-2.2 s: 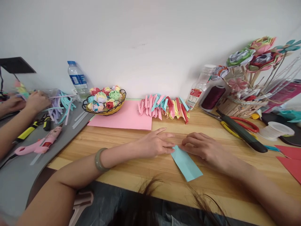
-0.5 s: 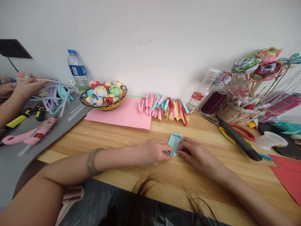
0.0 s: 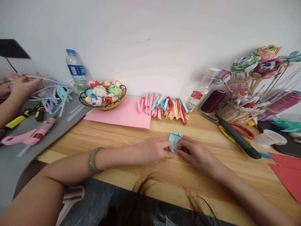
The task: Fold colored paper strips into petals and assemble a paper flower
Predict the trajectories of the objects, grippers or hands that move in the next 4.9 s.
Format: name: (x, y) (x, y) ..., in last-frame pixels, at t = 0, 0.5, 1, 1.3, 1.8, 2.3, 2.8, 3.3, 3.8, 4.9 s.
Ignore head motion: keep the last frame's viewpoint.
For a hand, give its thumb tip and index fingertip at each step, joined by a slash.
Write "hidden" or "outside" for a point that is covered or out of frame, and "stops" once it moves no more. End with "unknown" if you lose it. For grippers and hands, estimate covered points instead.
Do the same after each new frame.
light blue paper strip: (174, 142) (175, 147) (184, 164) (183, 166) (182, 168) (182, 168) (182, 162) (177, 146) (175, 143) (174, 143)
left hand: (170, 156)/(174, 154) (168, 154)/(168, 151) (169, 155)/(172, 153) (169, 155)/(172, 153) (169, 155)/(173, 152) (167, 155)/(173, 153) (166, 153)/(170, 152) (167, 148)/(163, 148) (168, 146)/(167, 148) (167, 145)/(165, 146)
right hand: (179, 149)/(179, 152) (182, 160)/(175, 160) (179, 147)/(180, 149) (181, 150)/(178, 151) (181, 155)/(178, 155) (185, 156)/(177, 156) (197, 152)/(194, 159) (189, 153)/(186, 150) (187, 150)/(183, 152) (183, 146)/(185, 150)

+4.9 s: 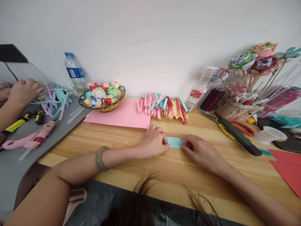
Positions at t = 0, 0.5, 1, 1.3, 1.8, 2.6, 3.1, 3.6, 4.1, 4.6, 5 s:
light blue paper strip: (174, 143) (174, 143) (174, 143) (174, 143) (173, 152) (174, 144) (176, 145) (175, 144) (175, 142) (174, 142) (172, 142)
left hand: (167, 144)/(165, 146) (166, 143)/(169, 141) (167, 149)/(166, 148) (162, 146)/(161, 148) (173, 152)/(172, 145) (168, 147)/(165, 145) (168, 148)/(165, 144) (168, 145)/(165, 146) (166, 141)/(165, 143) (167, 141)/(164, 142) (162, 143)/(161, 142)
right hand: (183, 145)/(186, 149) (187, 146)/(182, 147) (196, 153)/(181, 152) (197, 152)/(184, 153) (185, 167)/(168, 161) (185, 149)/(179, 143) (187, 149)/(182, 146) (186, 147)/(182, 149) (184, 143)/(185, 147) (183, 141)/(185, 147) (181, 143)/(184, 147)

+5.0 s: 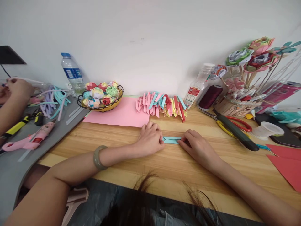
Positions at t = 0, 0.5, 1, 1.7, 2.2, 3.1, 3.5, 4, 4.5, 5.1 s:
light blue paper strip: (171, 140) (174, 141) (174, 141) (169, 141) (173, 141) (176, 146) (175, 146) (176, 146) (176, 146) (179, 143)
left hand: (162, 141)/(160, 140) (163, 145)/(168, 143) (163, 146)/(167, 144) (153, 138)/(166, 143) (165, 145)/(163, 144) (168, 156)/(172, 152) (167, 157)/(171, 151) stops
right hand: (180, 140)/(183, 144) (180, 140)/(183, 143) (182, 145)/(178, 138) (176, 163)/(166, 144) (183, 141)/(183, 142) (183, 142)/(184, 146) (182, 142)/(184, 146) (181, 142)/(184, 145) (182, 142)/(184, 144) (178, 170)/(169, 150)

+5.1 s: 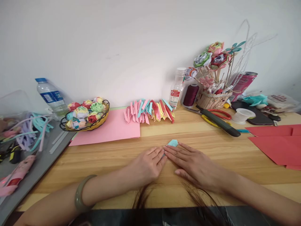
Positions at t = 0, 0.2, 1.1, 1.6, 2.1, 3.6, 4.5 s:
light blue paper strip: (171, 146) (167, 149) (167, 151) (166, 149) (165, 149) (165, 150) (176, 168)
left hand: (161, 164)/(166, 156) (161, 164)/(166, 157) (163, 155)/(160, 155) (161, 148)/(159, 151) (159, 148)/(154, 148) (163, 151)/(161, 154) (164, 167)/(165, 165)
right hand: (175, 173)/(163, 155) (180, 162)/(168, 148) (175, 153)/(176, 155) (172, 146)/(175, 150) (172, 144)/(176, 147) (171, 152)/(170, 156) (194, 173)/(184, 170)

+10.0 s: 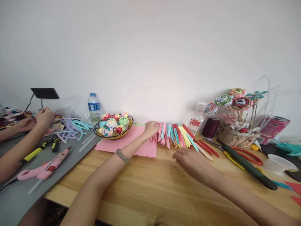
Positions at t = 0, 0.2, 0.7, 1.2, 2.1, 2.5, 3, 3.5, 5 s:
bunch of pink folded paper petals: hidden hidden (174, 127) (156, 124) (158, 124) (162, 125) (154, 124) (150, 124) (168, 129)
pink folded paper petal: hidden hidden hidden hidden (173, 122) (165, 129) hidden hidden hidden
left hand: (159, 127)/(162, 125) (159, 127)/(162, 126) (176, 129)/(179, 131) (162, 127)/(161, 127) (162, 120)/(163, 124) (166, 122)/(169, 124) (157, 121)/(158, 121) (154, 119)/(153, 120) (174, 126)/(173, 134)
right hand: (176, 158)/(175, 159) (172, 147)/(172, 149) (186, 135)/(189, 141) (162, 138)/(159, 135) (178, 123)/(176, 123) (167, 131)/(166, 131) (165, 133)/(161, 131) (162, 139)/(160, 141) (177, 121)/(174, 122)

